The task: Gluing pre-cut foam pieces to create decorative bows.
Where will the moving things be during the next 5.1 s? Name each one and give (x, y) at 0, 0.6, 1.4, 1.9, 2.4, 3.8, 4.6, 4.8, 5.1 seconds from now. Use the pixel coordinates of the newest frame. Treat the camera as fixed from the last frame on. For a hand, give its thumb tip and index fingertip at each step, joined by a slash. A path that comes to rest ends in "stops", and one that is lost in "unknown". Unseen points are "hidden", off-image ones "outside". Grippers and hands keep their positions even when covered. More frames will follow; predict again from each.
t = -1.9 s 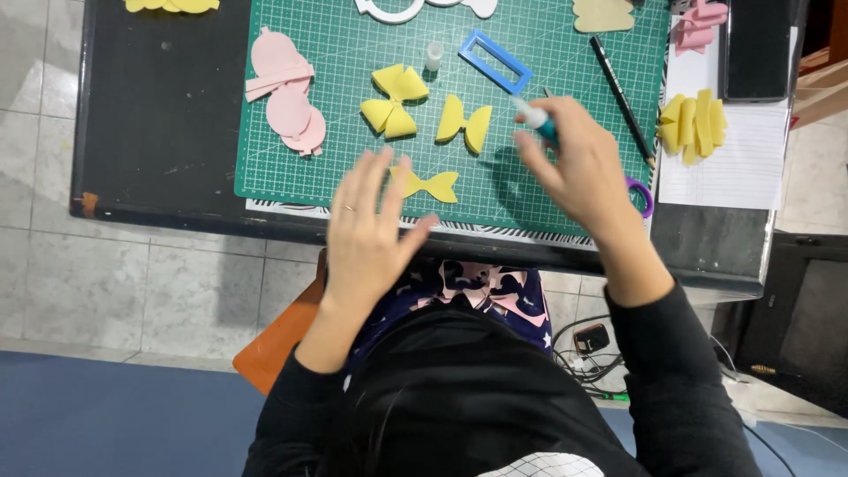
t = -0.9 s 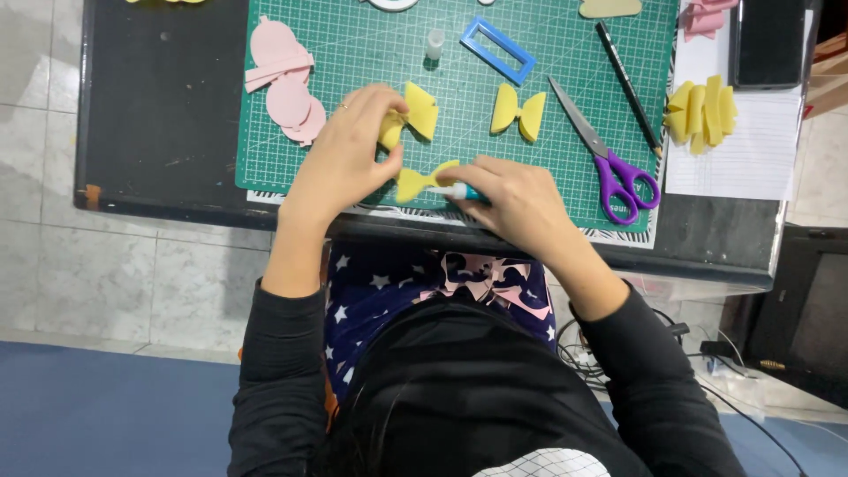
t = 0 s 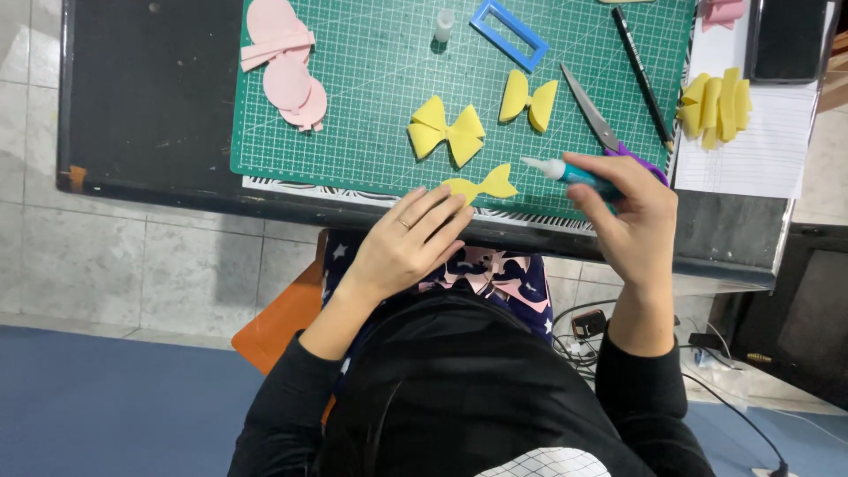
teal glue tube: (580, 176) (558, 172) (549, 164) (518, 173) (514, 176) (518, 181) (621, 87) (615, 84) (615, 84)
left hand: (469, 238)/(474, 207) (465, 231)/(465, 185) (467, 230)/(465, 182) (467, 230)/(465, 182) (466, 230)/(464, 183) (468, 232)/(466, 183) (454, 229)/(454, 182) (452, 215)/(455, 177) (448, 200)/(454, 187)
right hand: (567, 186)/(568, 155) (603, 162)/(594, 153) (611, 156)/(596, 147) (566, 169)/(561, 167) (554, 172)/(553, 171) (550, 182)/(554, 179) (614, 54)/(615, 33) (613, 46)/(618, 25) (560, 68)/(564, 51)

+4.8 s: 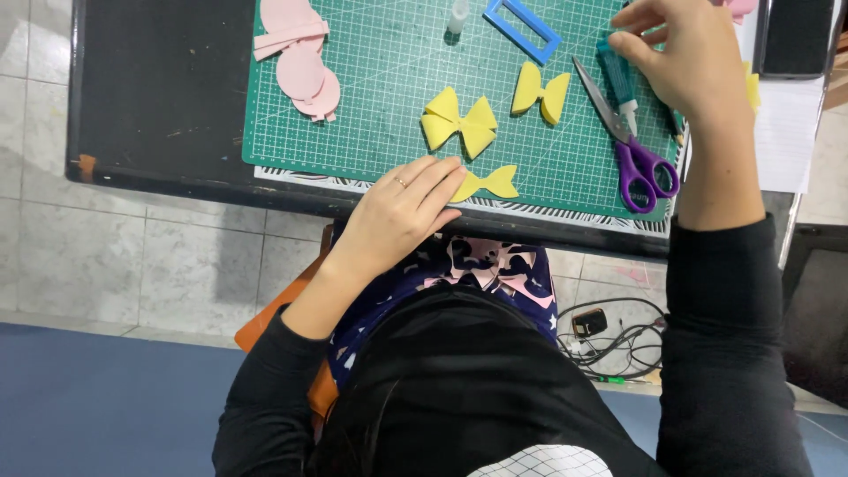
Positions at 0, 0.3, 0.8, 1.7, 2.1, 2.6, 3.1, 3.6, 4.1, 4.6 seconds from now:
flat yellow foam fishtail piece: (482, 182) (482, 185) (465, 219) (502, 162) (494, 163) stops
large yellow four-loop foam bow: (460, 123) (460, 123) (464, 132) (494, 161) stops
left hand: (455, 207)/(459, 168) (452, 191)/(459, 178) (431, 214)/(437, 203) (486, 162)/(479, 166) (478, 162)/(456, 178) (479, 165)/(453, 175) (480, 162)/(454, 171) (480, 162)/(454, 172) (474, 154)/(478, 148) (469, 194)/(491, 160)
right hand: (617, 36)/(622, 15) (565, 57)/(569, 40) (486, 163)/(485, 137) (518, 171)/(528, 151) (506, 170)/(516, 147) (509, 169)/(518, 142) (505, 169)/(520, 142) (508, 170)/(519, 142) (506, 164)/(505, 165) (511, 179)/(503, 174)

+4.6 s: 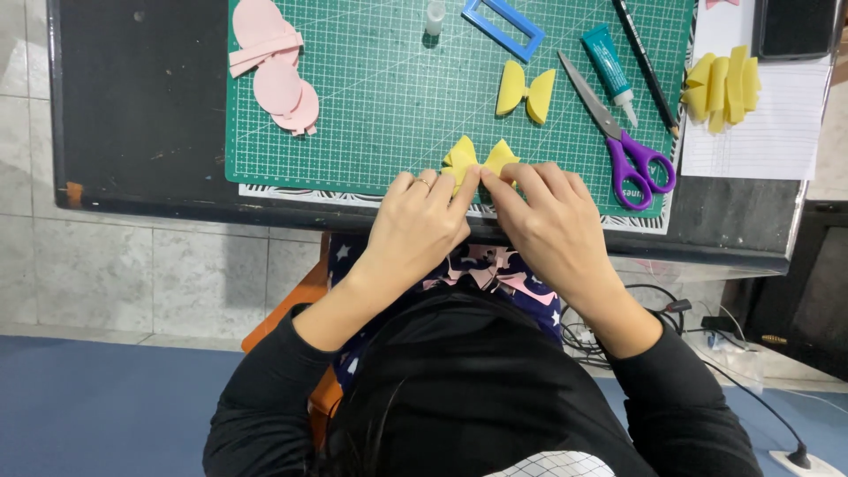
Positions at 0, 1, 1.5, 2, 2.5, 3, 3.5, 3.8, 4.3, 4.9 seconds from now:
left hand: (457, 200)/(478, 164) (449, 214)/(476, 167) stops
right hand: (497, 183)/(489, 179) (491, 202)/(486, 167) (489, 206)/(484, 167) stops

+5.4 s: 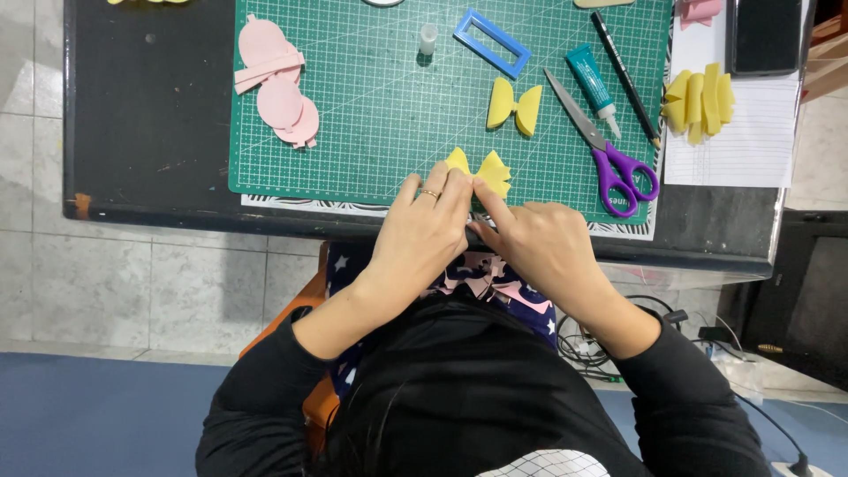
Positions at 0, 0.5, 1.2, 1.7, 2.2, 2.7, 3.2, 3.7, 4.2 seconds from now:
teal glue tube: (592, 85) (592, 85) (592, 85) (592, 85) (592, 85) (592, 85) (595, 70) (580, 120) (532, 141)
left hand: (454, 207)/(466, 172) (444, 214)/(465, 173) (464, 220)/(472, 175) (459, 219)/(462, 175) (457, 205)/(463, 154) (467, 170)/(435, 138) (485, 340)/(486, 258) (499, 438)/(519, 341) (504, 251)/(480, 174)
right hand: (487, 215)/(479, 180) (491, 211)/(485, 182) (493, 212)/(483, 182) (510, 209)/(493, 183) (497, 186)/(492, 176) (571, 92)/(588, 70) (597, 81)/(605, 54) (573, 124)/(604, 87) (570, 131)/(564, 121)

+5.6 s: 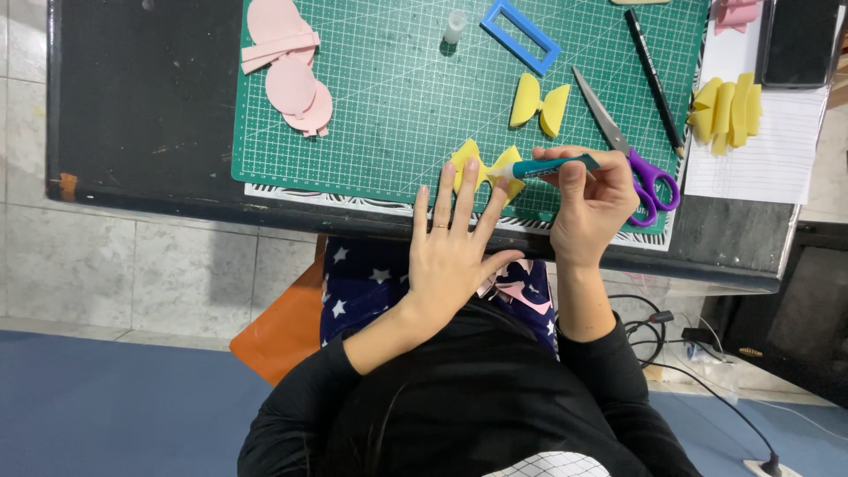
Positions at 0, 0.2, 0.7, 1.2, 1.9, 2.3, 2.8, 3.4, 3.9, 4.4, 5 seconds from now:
teal glue tube: (543, 167) (547, 167) (551, 167) (529, 183) (640, 81) (660, 85) stops
small yellow two-loop foam bow: (539, 105) (539, 105) (539, 105) (539, 105) (539, 105) (536, 107) (555, 113) (552, 159) (527, 170) (499, 171) (492, 172)
right hand: (574, 160)/(569, 156) (578, 162)/(572, 155) (579, 164)/(574, 157) (516, 178)/(525, 171) (632, 46)/(639, 23) (550, 117)/(566, 81) (567, 119)/(589, 83) (566, 169)/(593, 124) (540, 186)/(541, 190) (517, 174)/(530, 143) (511, 175)/(524, 153)

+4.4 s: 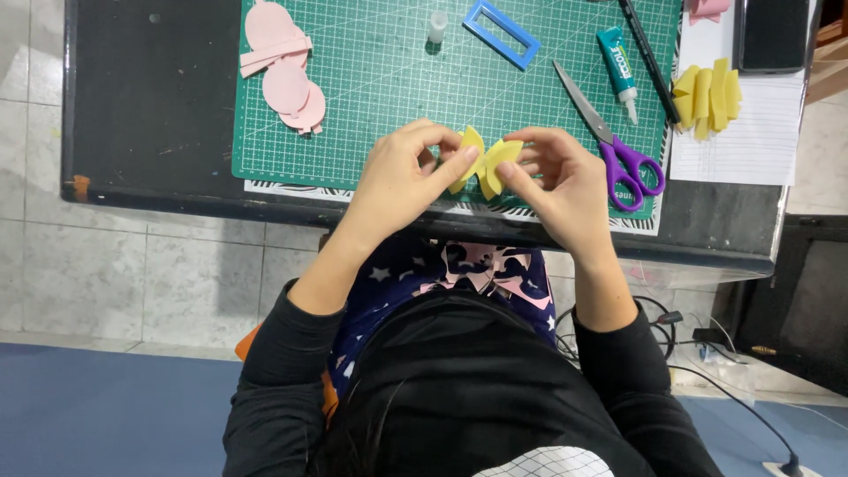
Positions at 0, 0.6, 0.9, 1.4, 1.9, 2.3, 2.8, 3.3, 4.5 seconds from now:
left hand: (474, 152)/(466, 160) (468, 161)/(443, 177) (471, 157)/(442, 174) (470, 158)/(442, 175) (467, 155)/(442, 175) (465, 153)/(442, 175) (465, 155)/(441, 164) (468, 152)/(451, 154) (482, 210)/(485, 165)
right hand: (500, 164)/(511, 133) (495, 165)/(507, 143) (492, 162)/(506, 143) (491, 160)/(508, 142) (493, 162)/(506, 142) (497, 159)/(505, 141) (493, 159)/(505, 138) (503, 174)/(490, 169) (494, 198)/(491, 172)

